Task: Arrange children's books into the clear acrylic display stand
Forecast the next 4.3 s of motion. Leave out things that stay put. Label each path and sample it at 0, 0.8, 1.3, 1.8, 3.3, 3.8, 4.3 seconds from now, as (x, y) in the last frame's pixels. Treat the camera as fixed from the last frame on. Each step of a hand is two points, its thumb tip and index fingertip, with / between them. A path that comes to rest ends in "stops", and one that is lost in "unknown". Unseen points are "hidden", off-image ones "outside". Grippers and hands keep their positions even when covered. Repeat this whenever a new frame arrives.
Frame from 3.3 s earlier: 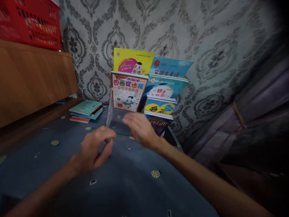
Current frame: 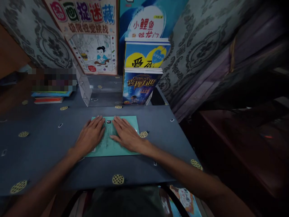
teal and white Journey to the West book: (113, 136) (116, 136) (114, 136) (113, 136) (115, 137) (107, 126) (107, 138)
left hand: (104, 128)/(105, 120) (110, 125)/(111, 119) (101, 127)/(101, 119) (108, 157)/(110, 134) (103, 153)/(107, 152) (86, 142)/(87, 141) (97, 134)/(97, 134)
right hand: (108, 137)/(110, 121) (128, 124)/(127, 115) (128, 124)/(127, 115) (124, 146)/(120, 130) (133, 146)/(128, 137) (128, 127)/(125, 120) (123, 125)/(116, 124)

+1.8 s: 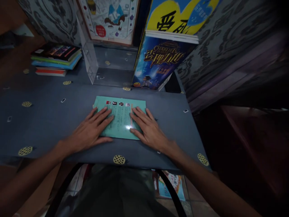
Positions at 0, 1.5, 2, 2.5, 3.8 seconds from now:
teal and white Journey to the West book: (119, 118) (121, 119) (115, 104) (113, 118) (116, 124)
left hand: (112, 138)/(116, 116) (107, 133)/(111, 133) (90, 117)/(91, 117) (103, 112)/(102, 113) (107, 104)/(109, 99)
right hand: (130, 130)/(127, 113) (140, 131)/(136, 121) (139, 109)/(135, 102) (134, 105)/(125, 104) (116, 110)/(115, 99)

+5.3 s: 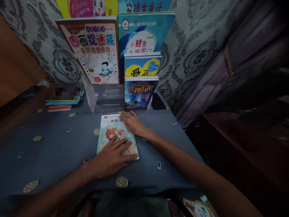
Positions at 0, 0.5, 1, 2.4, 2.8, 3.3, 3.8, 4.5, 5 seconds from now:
left hand: (125, 161)/(136, 155) (109, 132)/(111, 132) (120, 131)/(122, 125) (103, 123)/(102, 117) (104, 124)/(105, 121) (100, 121)/(105, 120) (95, 118)/(104, 118) (92, 116)/(103, 116) (92, 115)/(104, 116)
right hand: (125, 122)/(117, 118) (110, 122)/(102, 119) (127, 119)/(120, 116) (124, 145)/(122, 133) (124, 145)/(122, 132) (126, 134)/(126, 120) (124, 123)/(117, 123) (126, 123)/(122, 120) (125, 122)/(122, 120)

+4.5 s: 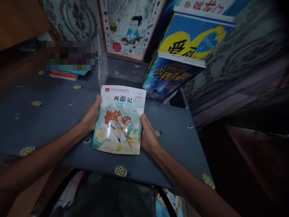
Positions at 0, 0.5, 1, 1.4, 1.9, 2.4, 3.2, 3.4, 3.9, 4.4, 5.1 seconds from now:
teal and white Journey to the West book: (120, 120) (120, 120) (118, 122) (116, 123) (116, 123) (115, 124) (115, 123) (116, 122) (115, 123) (110, 121) (110, 119)
left hand: (101, 94)/(113, 97) (100, 93)/(114, 97) (100, 95)/(112, 99) (103, 97)/(104, 97) (106, 97)/(104, 98) (105, 100)/(103, 93) (105, 102)/(104, 97) (104, 102)/(104, 97) (103, 101)/(104, 97) (115, 96)/(119, 94) (112, 140)/(115, 123)
right hand: (140, 113)/(135, 108) (140, 112)/(134, 108) (139, 112)/(132, 109) (138, 113)/(131, 112) (134, 113)/(136, 99) (108, 110)/(108, 100) (103, 131)/(94, 124) (96, 151)/(81, 149) (117, 128)/(112, 119) (138, 118)/(132, 113) (138, 119)/(132, 114)

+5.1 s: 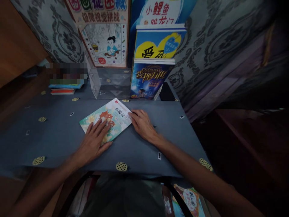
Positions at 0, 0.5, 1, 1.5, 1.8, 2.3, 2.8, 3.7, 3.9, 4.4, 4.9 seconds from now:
teal and white Journey to the West book: (107, 122) (106, 122) (108, 134) (109, 150) (108, 152) (109, 119) (97, 113) (100, 99) (108, 105) (110, 110) (110, 107)
left hand: (110, 141)/(112, 125) (113, 139)/(113, 124) (112, 164)/(114, 137) (104, 169)/(115, 145) (98, 164)/(111, 154) (79, 120)/(89, 123) (85, 114)/(88, 103) (114, 129)/(99, 106) (99, 112)/(89, 93) (86, 84)/(101, 93) (87, 83)/(97, 87)
right hand: (131, 118)/(126, 115) (109, 109)/(105, 105) (118, 123)/(115, 117) (129, 160)/(126, 138) (137, 179)/(128, 149) (115, 133)/(113, 122) (106, 109)/(108, 105) (91, 123)/(97, 92) (107, 103)/(105, 98) (131, 81)/(120, 91) (124, 99)/(119, 98)

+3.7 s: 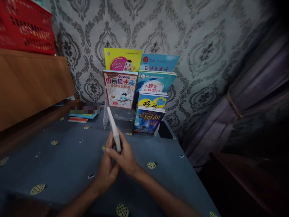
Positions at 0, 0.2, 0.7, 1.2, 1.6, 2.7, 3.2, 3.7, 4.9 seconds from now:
teal and white Journey to the West book: (114, 131) (119, 136) (120, 141) (119, 138) (118, 138) (117, 133) (119, 133) (118, 132) (116, 131)
left hand: (121, 158)/(112, 136) (111, 141)/(106, 125) (108, 121)/(114, 126) (107, 119)/(111, 121) (103, 120)/(108, 119) (100, 118)/(108, 121) (100, 121)/(108, 126) (102, 124)/(103, 133) (104, 122)/(103, 130)
right hand: (107, 149)/(113, 126) (120, 135)/(117, 130) (137, 122)/(128, 126) (131, 133)/(126, 131) (135, 134)/(125, 132) (133, 130)/(128, 128) (131, 132)/(126, 132) (131, 134)/(127, 132) (127, 129)/(125, 130)

